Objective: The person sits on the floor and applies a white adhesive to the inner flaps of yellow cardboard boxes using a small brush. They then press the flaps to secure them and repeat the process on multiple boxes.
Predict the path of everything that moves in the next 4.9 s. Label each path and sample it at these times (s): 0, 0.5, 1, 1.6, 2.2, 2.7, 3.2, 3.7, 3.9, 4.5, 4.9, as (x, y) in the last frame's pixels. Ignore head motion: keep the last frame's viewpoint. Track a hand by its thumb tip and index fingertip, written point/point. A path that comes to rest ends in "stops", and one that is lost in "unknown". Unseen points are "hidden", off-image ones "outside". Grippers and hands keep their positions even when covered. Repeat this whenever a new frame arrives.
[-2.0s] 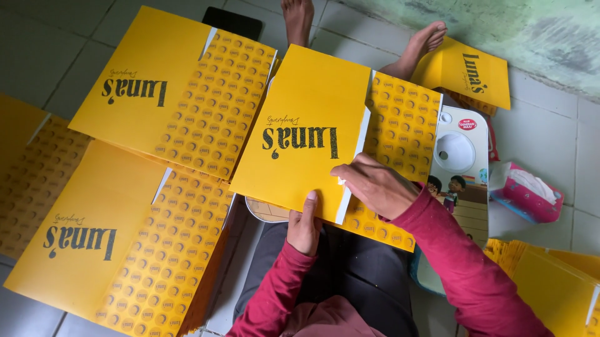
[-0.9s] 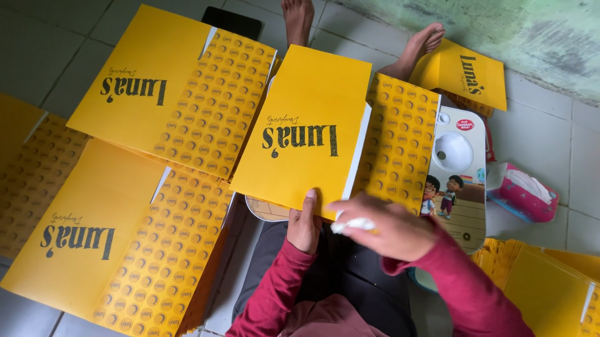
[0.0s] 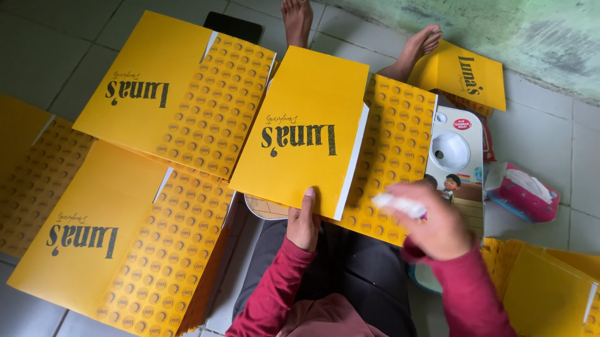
small crumpled white tissue: (399, 204) (441, 174) (441, 174) (366, 176) (348, 172) (346, 192) (342, 186) (408, 207) (461, 166) (411, 174) (373, 179)
left hand: (309, 192)/(307, 177) (309, 192)/(308, 177) (311, 185)/(316, 188) (314, 191)/(313, 178) (312, 189)/(311, 174) (312, 192)/(312, 178) (310, 191)/(307, 175) (310, 191)/(308, 176) (308, 195)/(305, 176) (311, 192)/(311, 176) (310, 192)/(311, 176)
right hand: (389, 217)/(393, 191) (426, 203)/(424, 201) (399, 215)/(395, 202) (367, 176)/(355, 161) (350, 169)/(330, 147) (345, 191)/(324, 166) (345, 182)/(327, 161) (387, 205)/(395, 176) (441, 160)/(456, 142) (351, 176)/(329, 155) (362, 176)/(359, 138)

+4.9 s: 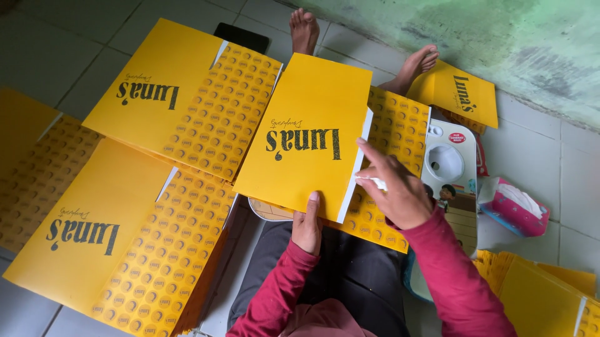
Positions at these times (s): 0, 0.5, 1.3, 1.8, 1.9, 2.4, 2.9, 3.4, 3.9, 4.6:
yellow Luna's cardboard box: (333, 151) (334, 150) (332, 150) (333, 149) (333, 150) (338, 147) (335, 148) (334, 146) (352, 136) (359, 143)
small crumpled white tissue: (373, 182) (378, 221) (439, 158) stops
left hand: (312, 192)/(313, 178) (310, 190)/(312, 178) (308, 193)/(316, 197) (318, 203)/(310, 185) (317, 202)/(313, 187) (317, 201)/(314, 187) (319, 204)/(317, 191) (323, 200)/(320, 186) (341, 186)/(332, 174) (339, 185)/(328, 172)
right hand: (363, 178)/(362, 141) (358, 222)/(351, 189) (334, 273)/(330, 252) (380, 233)/(383, 217) (388, 234)/(384, 219) (372, 242)/(390, 217) (365, 228)/(382, 201) (370, 218)/(376, 199) (373, 205)/(378, 199) (367, 231)/(369, 224)

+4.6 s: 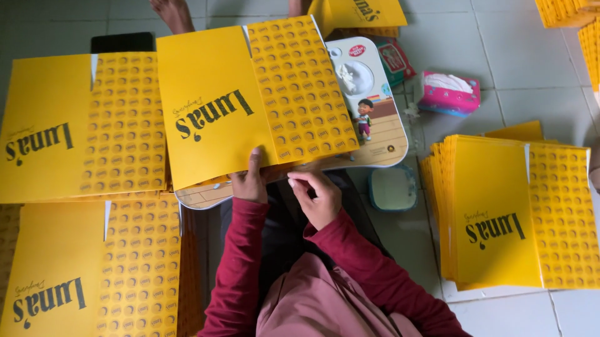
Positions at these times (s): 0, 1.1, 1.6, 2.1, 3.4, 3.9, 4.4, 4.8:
yellow Luna's cardboard box: (255, 101) (245, 105) (241, 103) stops
left hand: (257, 150)/(242, 142) (257, 160)/(249, 152) (255, 156)/(248, 149) (259, 162)/(248, 152) (256, 123)/(254, 105) (250, 113)/(249, 104) (254, 102)/(250, 72) (281, 148)/(262, 119)
right hand: (291, 179)/(289, 172) (287, 164)/(274, 163) (284, 160)/(273, 159) (267, 167)/(265, 170) (272, 169)/(266, 168) (273, 172)/(266, 170) (285, 168)/(267, 165) (281, 54)/(273, 38)

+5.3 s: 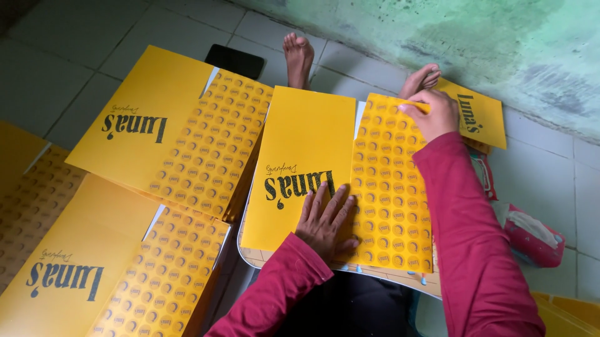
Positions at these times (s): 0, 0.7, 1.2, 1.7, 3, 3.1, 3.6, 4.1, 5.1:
yellow Luna's cardboard box: (340, 178) (338, 178) (342, 176) (347, 176) (343, 176) (347, 176) (362, 173) (369, 176) (365, 185)
small crumpled white tissue: hidden hidden hidden (440, 192) (453, 197) (443, 195) (434, 204) stops
left hand: (360, 242)/(352, 198) (359, 244)/(352, 199) (349, 244)/(345, 198) (353, 222)/(356, 189) (340, 183)/(352, 177) (344, 185)/(355, 177) (348, 186)/(367, 177) (354, 187)/(371, 181) (350, 191)/(364, 184)
right hand: (403, 107)/(409, 100) (398, 105)/(400, 110) (418, 115)/(417, 98) (442, 200)/(439, 188) (450, 213)/(465, 205) (443, 212)/(449, 194) (406, 253)/(445, 236) (462, 267)/(505, 260) (448, 193)/(445, 186)

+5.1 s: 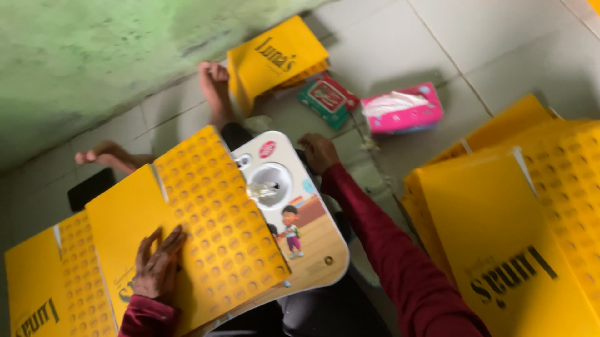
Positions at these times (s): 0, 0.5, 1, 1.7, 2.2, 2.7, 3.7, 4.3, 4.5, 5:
yellow Luna's cardboard box: (186, 234) (171, 247) stops
folded white wipe: hidden hidden (206, 296) (209, 283) (197, 236) (210, 280) (209, 273) (211, 259) (219, 274) (222, 272)
right hand: (306, 145)/(299, 142) (282, 139)/(276, 129) (227, 309)/(201, 310) (230, 293)/(208, 302) (215, 244)/(198, 245) (227, 288)/(209, 294) (228, 283)/(211, 289) (219, 257)/(207, 259) (228, 275)/(215, 277) (228, 273)/(220, 272)

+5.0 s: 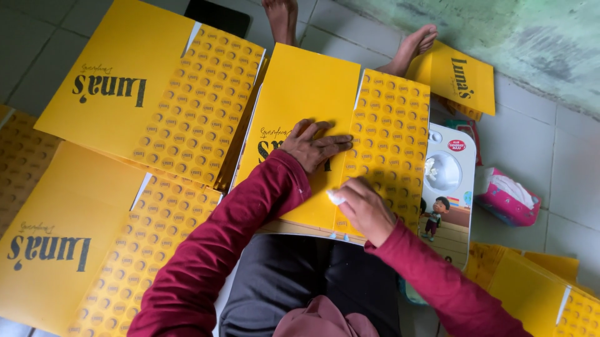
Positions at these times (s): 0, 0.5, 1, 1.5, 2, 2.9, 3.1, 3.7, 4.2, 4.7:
folded white wipe: (336, 197) (340, 188) (336, 197) (349, 161) (336, 190) (341, 172) (345, 154) (331, 187) (351, 129) (453, 110)
left hand: (332, 150)/(348, 145) (333, 151)/(348, 145) (334, 150)/(347, 145) (334, 149)/(347, 145) (333, 150)/(348, 144) (336, 150)/(347, 143) (333, 147)/(345, 133) (325, 142)/(335, 113) (331, 146)/(340, 126) (345, 146)/(351, 124)
right hand: (341, 202)/(336, 196) (343, 194)/(338, 188) (339, 201)/(336, 195) (356, 167)/(349, 160) (343, 194)/(336, 189) (349, 180)/(344, 170) (354, 159)/(347, 154) (338, 190)/(332, 189) (356, 133)/(349, 129) (452, 100)/(439, 101)

